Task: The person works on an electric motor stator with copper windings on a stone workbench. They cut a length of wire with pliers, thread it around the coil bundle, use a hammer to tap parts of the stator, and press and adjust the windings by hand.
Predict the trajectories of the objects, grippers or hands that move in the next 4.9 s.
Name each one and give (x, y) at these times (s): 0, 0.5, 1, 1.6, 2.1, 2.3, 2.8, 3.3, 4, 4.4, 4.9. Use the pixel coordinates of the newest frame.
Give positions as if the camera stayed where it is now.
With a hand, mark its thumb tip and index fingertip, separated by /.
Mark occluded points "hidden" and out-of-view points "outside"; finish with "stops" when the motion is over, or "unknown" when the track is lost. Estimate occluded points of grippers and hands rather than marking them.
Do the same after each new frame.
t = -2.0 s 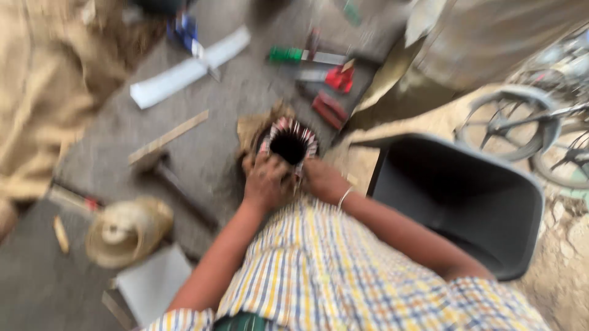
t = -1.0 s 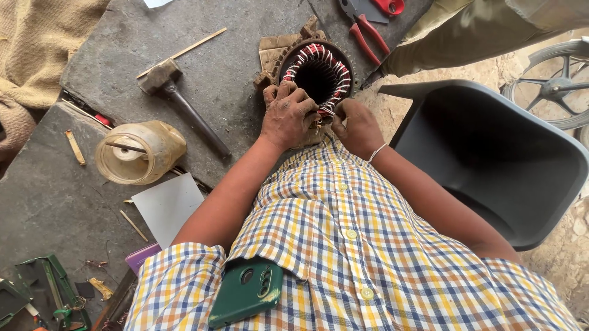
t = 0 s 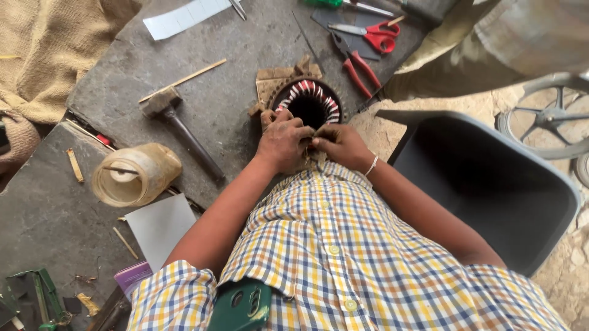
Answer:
small red-tipped hammer: (410, 9) outside outside (361, 143) (334, 171) (336, 170) (335, 178) (343, 173) (357, 137) (337, 122) (334, 146)
left hand: (309, 140)/(311, 133) (303, 124)/(304, 113) (302, 133)/(301, 119) (304, 127)/(308, 101) (308, 121)/(312, 95) (308, 122)/(313, 96) (309, 122)/(314, 96) (311, 122)/(317, 98) (319, 166)/(324, 163) (317, 162)/(322, 160) (313, 159)/(318, 158)
right hand: (314, 140)/(312, 140) (391, 12)/outside outside (369, 150)/(366, 127) (352, 167)/(343, 141) (352, 169)/(345, 144) (344, 175)/(337, 156) (352, 179)/(348, 160) (361, 154)/(356, 136) (348, 133)/(338, 114) (351, 152)/(342, 132)

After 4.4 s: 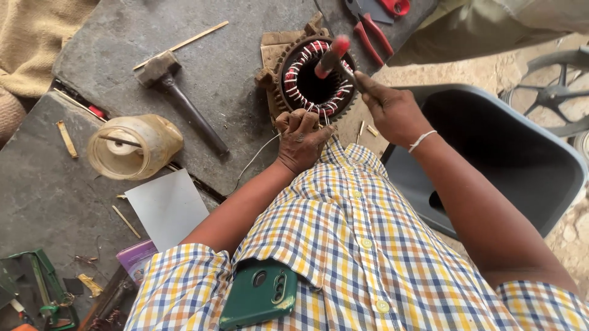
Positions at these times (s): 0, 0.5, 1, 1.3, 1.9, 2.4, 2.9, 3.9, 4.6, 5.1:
motor stator with copper windings: (318, 78) (311, 77) (313, 79) (316, 80) (314, 80) (314, 77) (316, 75) (314, 78) (307, 73) (302, 78)
small red-tipped hammer: (357, 83) (353, 108) (367, 126) (383, 62) (354, 24) stops
left hand: (327, 134)/(332, 132) (322, 132)/(328, 130) (323, 133)/(328, 130) (324, 135)/(329, 128) (331, 137)/(328, 134) (318, 109)/(313, 105) (323, 109)/(318, 103) (321, 108)/(318, 101) (315, 111)/(307, 103) (307, 111)/(305, 111)
right hand: (363, 101)/(352, 80) (365, 122)/(356, 100) (367, 140)/(364, 118) (379, 85)/(385, 61) (331, 126)/(321, 121) (332, 131)/(327, 126) (340, 114)/(339, 109) (330, 123)/(329, 109) (316, 97)/(320, 90) (313, 98)/(313, 92)

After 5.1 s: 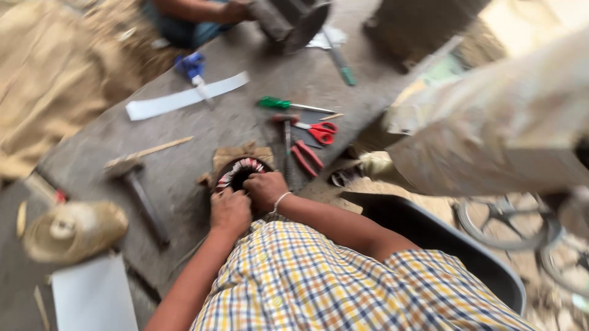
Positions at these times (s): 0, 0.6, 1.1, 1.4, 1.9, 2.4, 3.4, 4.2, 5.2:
motor stator with copper windings: (243, 181) (248, 182) (250, 180) (251, 180) (247, 180) (247, 180) (253, 187) (258, 183) (251, 186)
small red-tipped hammer: (287, 147) (287, 147) (287, 147) (287, 147) (287, 147) (287, 147) (297, 143) (302, 225) (286, 182)
white lacing thread: hidden (263, 209) (269, 213) (273, 215) (273, 206) (269, 205) (262, 200) (267, 194) (270, 213)
left hand: (245, 207)/(244, 208) (250, 209)/(252, 208) (257, 201)/(250, 195) (256, 203)/(255, 202) (260, 205)/(249, 199) (255, 203)/(249, 197) (249, 188)/(247, 199) (252, 187)/(259, 184) (282, 227)/(280, 223)
right hand: (251, 197)/(252, 192) (268, 216)/(270, 213) (270, 218)/(271, 220) (285, 208)/(283, 210) (264, 199)/(272, 187) (262, 195)/(263, 192) (285, 138)/(295, 137) (301, 226)/(308, 234) (289, 194)/(274, 180)

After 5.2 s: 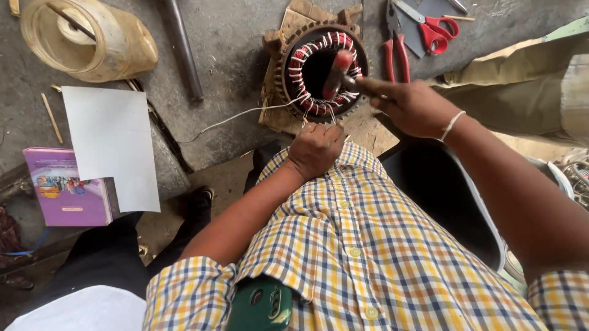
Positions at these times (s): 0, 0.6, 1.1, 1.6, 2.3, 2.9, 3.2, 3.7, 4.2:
motor stator with copper windings: (322, 73) (323, 67) (318, 63) (314, 64) (315, 62) (318, 66) (316, 64) stops
small red-tipped hammer: (377, 90) (374, 85) (384, 66) (379, 81) (384, 110) (410, 44) (418, 56) stops
white lacing thread: (331, 115) (334, 106) (327, 99) (324, 101) (324, 101) (327, 105) (327, 101) (326, 95) (331, 96)
left hand: (338, 137)/(337, 131) (347, 128)/(346, 126) (337, 122)/(338, 109) (328, 124)/(330, 110) (326, 122)/(328, 110) (337, 126)/(334, 118) (340, 125)/(333, 124) (310, 82)/(308, 89) (312, 88)/(316, 96)
right hand: (371, 105)/(359, 78) (372, 99)/(359, 72) (371, 70)/(349, 50) (362, 81)/(340, 65) (366, 104)/(356, 84) (391, 21)/outside (334, 110)/(322, 106) (335, 120)/(329, 115) (331, 73)/(333, 70)

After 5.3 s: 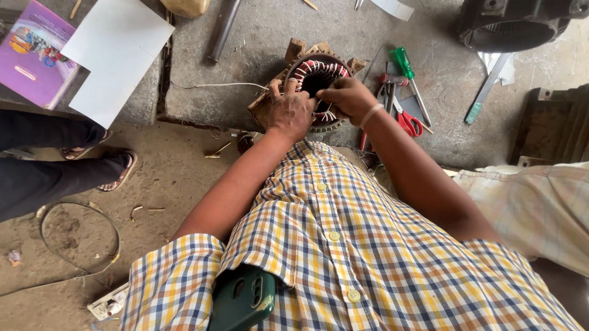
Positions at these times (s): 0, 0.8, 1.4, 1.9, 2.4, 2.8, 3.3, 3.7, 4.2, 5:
motor stator with copper windings: (318, 89) (316, 89) (319, 90) (321, 90) (324, 90) (315, 91) (317, 84) (306, 69) (304, 55) (310, 52)
white lacing thread: (321, 112) (319, 116) (322, 128) (328, 129) (328, 127) (326, 115) hidden hidden hidden hidden
left hand: (308, 106)/(309, 109) (308, 107)/(303, 115) (315, 113)/(307, 115) (313, 112)/(307, 117) (318, 109)/(313, 115) (316, 115)/(310, 117) (317, 87)/(313, 81) (316, 71)/(309, 68) (312, 80)/(306, 70) (313, 70)/(308, 65)
right hand: (318, 93)/(323, 95) (314, 92)/(324, 97) (322, 141)/(325, 139) (328, 109)/(341, 103) (324, 114)/(336, 103) (330, 89)/(332, 89) (318, 76)/(311, 77) (299, 72)/(294, 61) (289, 87)/(285, 79) (300, 85)/(299, 78)

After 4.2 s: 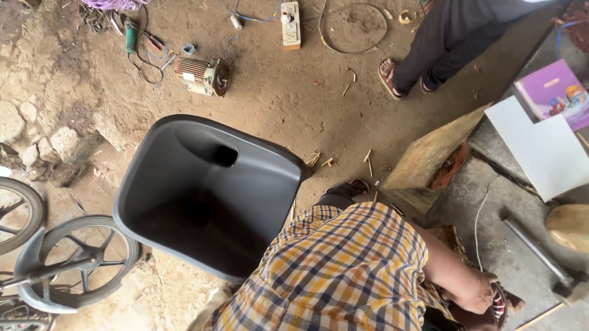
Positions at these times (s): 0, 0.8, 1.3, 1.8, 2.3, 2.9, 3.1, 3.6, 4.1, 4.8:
motor stator with copper windings: (483, 303) (477, 309) (479, 303) (480, 304) (460, 301) (457, 305) (459, 307) (457, 308) (457, 307) (456, 302)
white lacing thread: hidden hidden hidden hidden hidden (428, 298) (430, 298) (408, 293) (406, 302) (440, 310)
left hand: (455, 298)/(464, 297) (458, 303)/(462, 300) (460, 297)/(461, 295) (463, 300)/(462, 297) (444, 290)/(443, 290) (445, 294)/(432, 285) (442, 294)/(431, 292) (434, 298)/(431, 285) (431, 300)/(428, 288) (434, 295)/(426, 286)
right hand: (447, 272)/(452, 271) (443, 282)/(447, 283) (449, 284)/(452, 287) (458, 266)/(459, 271) (458, 296)/(458, 304) (412, 295)/(410, 295) (412, 292)/(409, 293) (397, 294)/(395, 294) (431, 305)/(430, 309) (460, 317)/(454, 324)

